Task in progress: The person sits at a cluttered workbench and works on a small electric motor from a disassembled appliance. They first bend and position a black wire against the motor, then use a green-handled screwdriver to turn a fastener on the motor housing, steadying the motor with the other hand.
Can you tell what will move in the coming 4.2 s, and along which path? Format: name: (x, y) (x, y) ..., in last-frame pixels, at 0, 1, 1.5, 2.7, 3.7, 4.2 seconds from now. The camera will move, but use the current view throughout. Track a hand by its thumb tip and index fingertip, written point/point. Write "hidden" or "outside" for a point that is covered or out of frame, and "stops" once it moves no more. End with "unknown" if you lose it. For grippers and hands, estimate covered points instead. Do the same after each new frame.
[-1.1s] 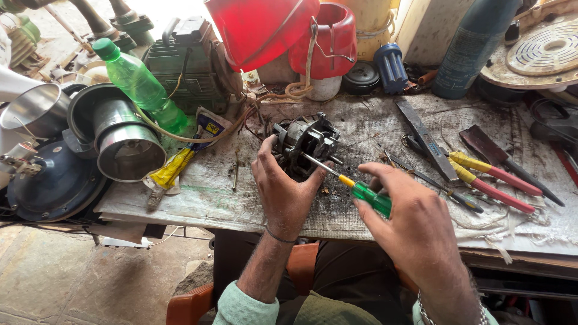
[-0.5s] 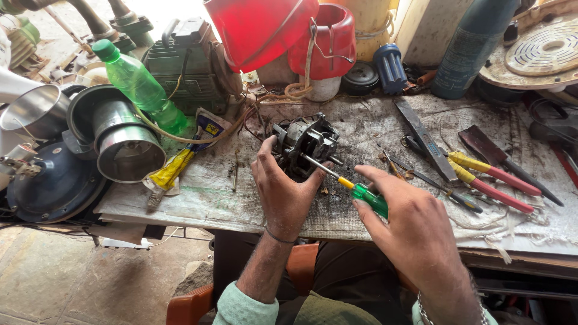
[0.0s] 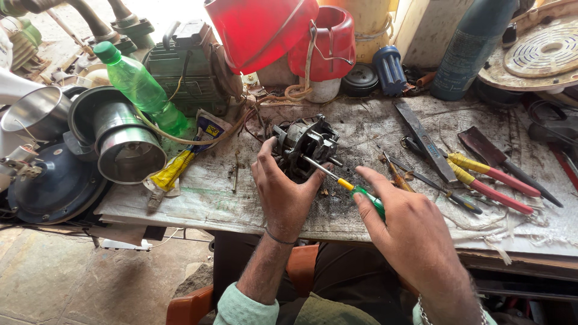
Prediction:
left hand: (331, 168)/(273, 137) (331, 169)/(273, 138) (331, 168)/(274, 138) (331, 169)/(274, 138) (328, 170)/(299, 154) (329, 170)/(300, 151)
right hand: (355, 200)/(362, 166) (358, 205)/(361, 162) (355, 203)/(359, 163) (356, 206)/(373, 151) (359, 205)/(369, 160) (360, 204)/(365, 167)

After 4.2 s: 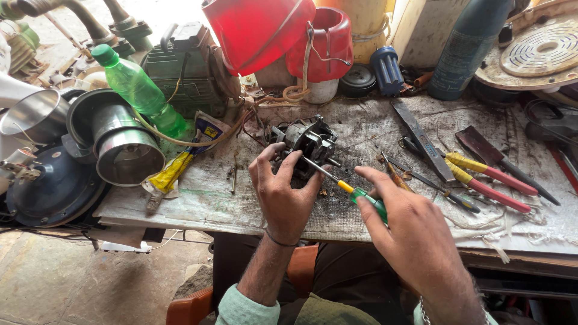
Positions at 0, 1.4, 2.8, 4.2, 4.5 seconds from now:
left hand: (327, 170)/(298, 151) (328, 169)/(300, 152) (322, 170)/(301, 149) (305, 170)/(298, 152) (306, 166)/(300, 156)
right hand: (358, 202)/(363, 166) (355, 203)/(369, 156) (359, 202)/(365, 164) stops

